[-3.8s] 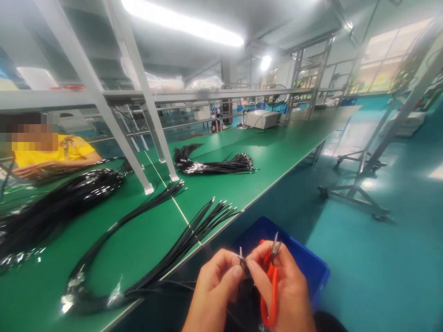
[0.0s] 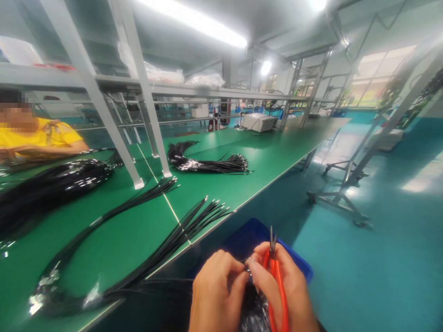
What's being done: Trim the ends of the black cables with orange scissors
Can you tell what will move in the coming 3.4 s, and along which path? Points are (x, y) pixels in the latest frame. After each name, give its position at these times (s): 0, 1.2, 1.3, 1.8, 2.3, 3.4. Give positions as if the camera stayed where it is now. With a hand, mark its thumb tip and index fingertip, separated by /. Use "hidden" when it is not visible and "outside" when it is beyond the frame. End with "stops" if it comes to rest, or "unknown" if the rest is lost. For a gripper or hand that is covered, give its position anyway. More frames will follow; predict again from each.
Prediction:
orange-handled scissors: (275, 272) (262, 293) (261, 291) (258, 287) (258, 265) (248, 264)
black cable: (247, 270) (230, 263) (231, 264) (232, 262) (236, 269) (229, 267)
left hand: (240, 267)/(243, 279) (232, 264)/(232, 270) (234, 265)/(232, 273) (232, 264)/(231, 271) (240, 271)/(231, 277) (232, 266)/(228, 274)
right hand: (248, 255)/(257, 254) (250, 308)/(237, 306) (246, 305)/(237, 306) (237, 301)/(241, 304) (235, 252)/(242, 242) (233, 267)/(235, 244)

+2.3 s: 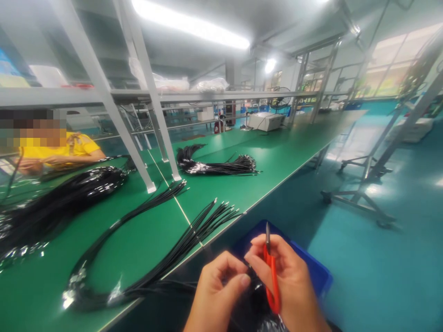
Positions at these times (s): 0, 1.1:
orange-handled scissors: (271, 267) (260, 266)
left hand: (252, 274)/(244, 279) (244, 268)/(240, 276)
right hand: (246, 254)/(254, 244) (245, 269)/(246, 246)

